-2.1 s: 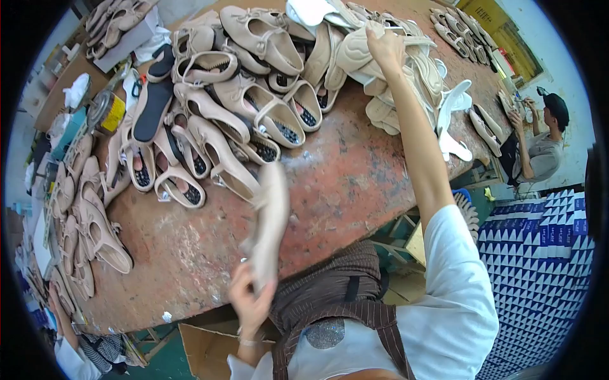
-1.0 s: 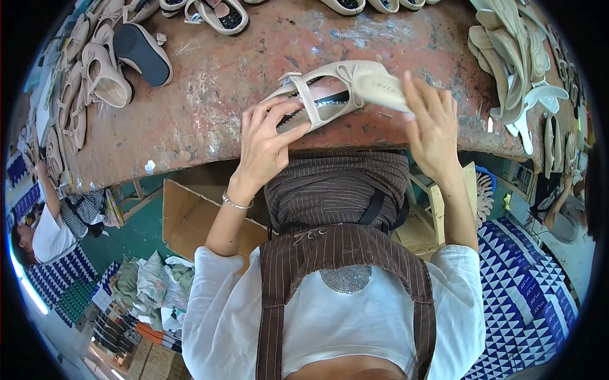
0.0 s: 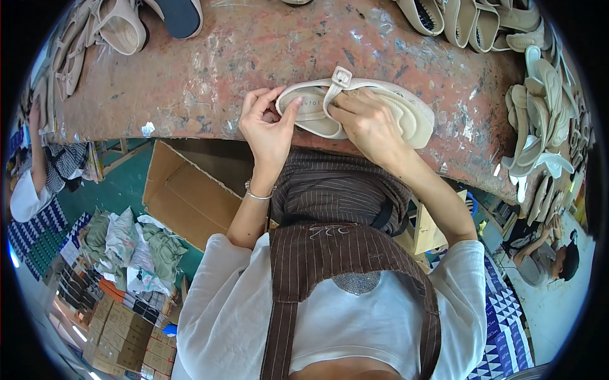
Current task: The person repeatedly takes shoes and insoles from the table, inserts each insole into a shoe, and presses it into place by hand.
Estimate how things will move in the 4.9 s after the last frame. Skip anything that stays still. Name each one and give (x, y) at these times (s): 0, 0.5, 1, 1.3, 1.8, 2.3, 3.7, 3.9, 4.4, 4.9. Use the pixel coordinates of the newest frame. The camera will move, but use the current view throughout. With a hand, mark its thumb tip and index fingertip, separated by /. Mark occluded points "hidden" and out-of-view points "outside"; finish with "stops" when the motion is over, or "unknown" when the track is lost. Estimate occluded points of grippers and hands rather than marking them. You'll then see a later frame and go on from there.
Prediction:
beige strap shoe with bow: (352, 109) (353, 107) (392, 88) (389, 84) (387, 87) (379, 82) (100, 33) stops
beige insole with white underside: (357, 110) (359, 110) (397, 122) (401, 108) (406, 87) hidden hidden hidden hidden hidden
beige strap shoe with bow: hidden hidden hidden hidden hidden hidden hidden hidden (352, 97) (338, 91)
beige insole with white underside: hidden hidden hidden hidden hidden hidden (468, 115) (472, 141) stops
beige insole with white underside: hidden hidden hidden hidden hidden hidden hidden hidden (529, 163) (418, 116)
left hand: (296, 99)/(283, 87) (282, 92)/(280, 89) (381, 168)/(380, 150) (374, 160)/(383, 133) (376, 164)/(384, 138) (384, 153)/(387, 131) unknown
right hand: (343, 120)/(333, 109) (356, 125)/(342, 106) (415, 127)/(421, 121) (393, 99)/(395, 80) (385, 112)/(410, 86) (390, 89)/(390, 80) (473, 129)/(474, 114) (512, 98)/(525, 79) (568, 157)/(560, 125) (411, 125)/(409, 97)

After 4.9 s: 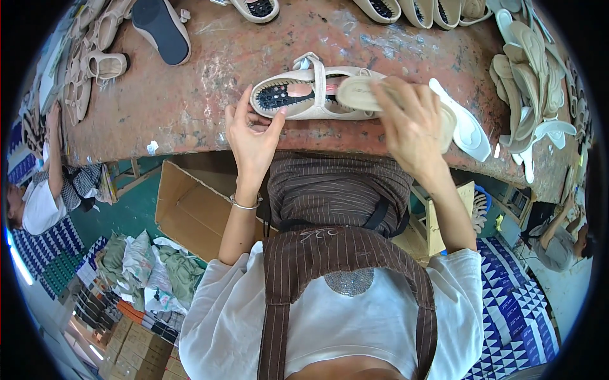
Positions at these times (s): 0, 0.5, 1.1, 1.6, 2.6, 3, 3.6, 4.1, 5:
beige strap shoe with bow: (319, 95) (333, 100) (335, 104) (361, 89) (350, 80) (328, 73) (100, 76) stops
beige insole with white underside: (392, 103) (332, 99) (333, 101) (364, 90) (366, 67) hidden hidden hidden hidden
beige strap shoe with bow: outside outside outside outside outside outside outside outside (313, 84)
beige insole with white underside: hidden hidden hidden hidden hidden hidden (524, 80) (542, 123) (513, 133)
left hand: (282, 111)/(250, 87) (286, 107)/(264, 89) (265, 92)/(265, 91) (345, 150)/(329, 150) (355, 155)/(358, 130) (349, 144)/(350, 122) (149, 31)/(134, 30) (137, 13)/(137, 2) (478, 6)/(476, 3)
right hand: (387, 113)/(379, 85) (312, 105)/(300, 98) (326, 119)/(307, 104) (383, 60)/(402, 39) (350, 96)/(361, 71) (357, 83)/(355, 84) (507, 98)/(519, 88) (563, 135)/(556, 111) (540, 142)/(524, 115)

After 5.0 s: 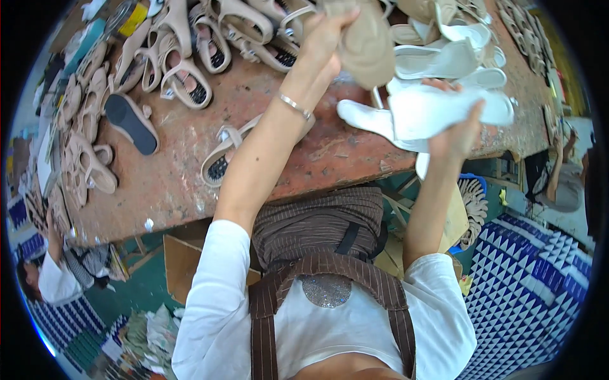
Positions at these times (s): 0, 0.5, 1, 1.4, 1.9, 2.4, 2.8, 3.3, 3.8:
beige strap shoe with bow: (249, 147) (261, 140) (248, 170) (250, 169) (256, 172) (258, 165) (285, 140) (281, 132) (288, 130)
beige insole with white underside: (449, 109) (362, 148) (289, 155) (256, 168) (254, 171) (259, 164) (275, 160) (277, 137) hidden
left hand: (358, 10)/(359, 8) (244, 161)/(227, 151) (219, 198)/(192, 192) (225, 187)/(207, 181) (220, 182)/(215, 181) (213, 183)/(214, 186) (314, 208)/(299, 195) (316, 206)/(309, 183) (315, 201)/(309, 181)
right hand: (481, 101)/(452, 86) (376, 132)/(352, 130) (292, 169)/(273, 146) (250, 177)/(242, 173) (251, 184)/(233, 179) (270, 179)/(259, 171) (284, 142)/(287, 129) (279, 148)/(264, 130) (290, 151)/(283, 136)

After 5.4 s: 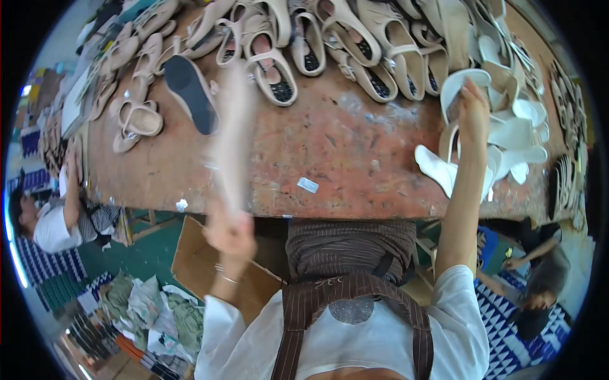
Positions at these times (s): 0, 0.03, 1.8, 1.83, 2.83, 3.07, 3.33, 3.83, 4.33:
beige strap shoe with bow: (234, 133) (195, 124) hidden hidden hidden hidden hidden hidden hidden
beige strap shoe with bow: hidden hidden (155, 85) (159, 88) (324, 183) stops
beige insole with white underside: (463, 84) (463, 83) (414, 177) (417, 177) (335, 184) stops
left hand: (260, 210)/(245, 194) (222, 194)/(201, 178) (155, 100)/(145, 95) (160, 116)/(151, 112) (291, 179)/(279, 165) (291, 175)/(281, 166) (293, 177)/(282, 169) (291, 174)/(283, 169) (280, 166)/(279, 167)
right hand: (452, 88)/(450, 79) (457, 84)/(456, 78) (440, 140)/(406, 142) (442, 141)/(410, 140) (316, 189)/(308, 183) (314, 189)/(307, 182) (314, 189)/(308, 183) (314, 190)/(308, 182) (335, 198)/(325, 184)

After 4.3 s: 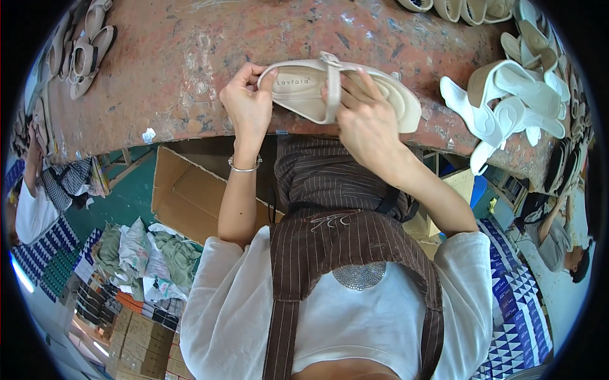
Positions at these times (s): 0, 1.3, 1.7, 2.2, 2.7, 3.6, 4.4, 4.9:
beige strap shoe with bow: (335, 92) (358, 57) (348, 52) (261, 51) (99, 18) stops
beige strap shoe with bow: outside outside outside outside outside (316, 26) (320, 13) (352, 90)
beige insole with white underside: hidden hidden hidden hidden (484, 66) (445, 99) (473, 144) (409, 109)
beige insole with white underside: hidden hidden hidden hidden (482, 13) (472, 42) (480, 69) (480, 69)
left hand: (271, 71)/(269, 74) (368, 132)/(369, 106) (364, 132)/(368, 106) (286, 131)/(271, 107) outside (462, 65)/(447, 32) (323, 58)/(304, 34) (296, 112)/(285, 94)
right hand: (343, 113)/(330, 94) (365, 70)/(367, 49) (359, 64)/(365, 48) (463, 64)/(476, 63) (497, 79)/(522, 51) (474, 102)/(463, 68) (508, 127)/(480, 92) (400, 118)/(393, 103)

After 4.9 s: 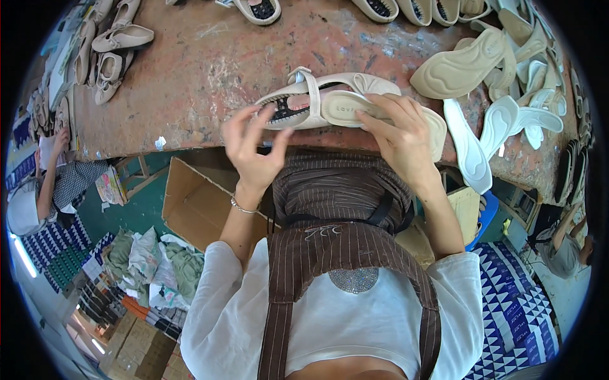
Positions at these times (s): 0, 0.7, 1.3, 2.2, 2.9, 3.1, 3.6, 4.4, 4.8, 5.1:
beige strap shoe with bow: (325, 102) (316, 100) (322, 102) (347, 67) (349, 68) (350, 65) (99, 51) (86, 57) stops
beige insole with white underside: (383, 116) (330, 103) (331, 103) hidden hidden hidden hidden hidden hidden hidden
beige insole with white underside: (459, 66) (459, 66) (459, 66) (459, 66) (459, 66) (459, 66) (459, 68) (465, 153) (438, 147) (431, 128)
beige padded insole: hidden hidden hidden hidden hidden hidden (504, 52) (468, 46) (467, 27) (467, 27)
beige strap shoe with bow: (257, 10) (257, 10) (257, 10) (257, 10) (257, 10) (257, 10) (257, 10) (257, 10) outside (243, 25)
left hand: (280, 125)/(267, 108) (284, 104)/(266, 93) (264, 92)/(265, 94) (354, 140)/(350, 112) (356, 141)/(354, 114) (354, 134)/(349, 111) (131, 68)/(104, 73) (476, 33)/(475, 15) outside (212, 40)/(214, 26)
right hand: (375, 126)/(366, 111) (312, 112)/(304, 105) (328, 119)/(310, 103) (342, 87)/(338, 60) (348, 81)/(352, 59) (346, 72)/(350, 65) (479, 58)/(496, 64) (486, 120)/(477, 89) (467, 112)/(436, 85) (465, 93)/(430, 69)

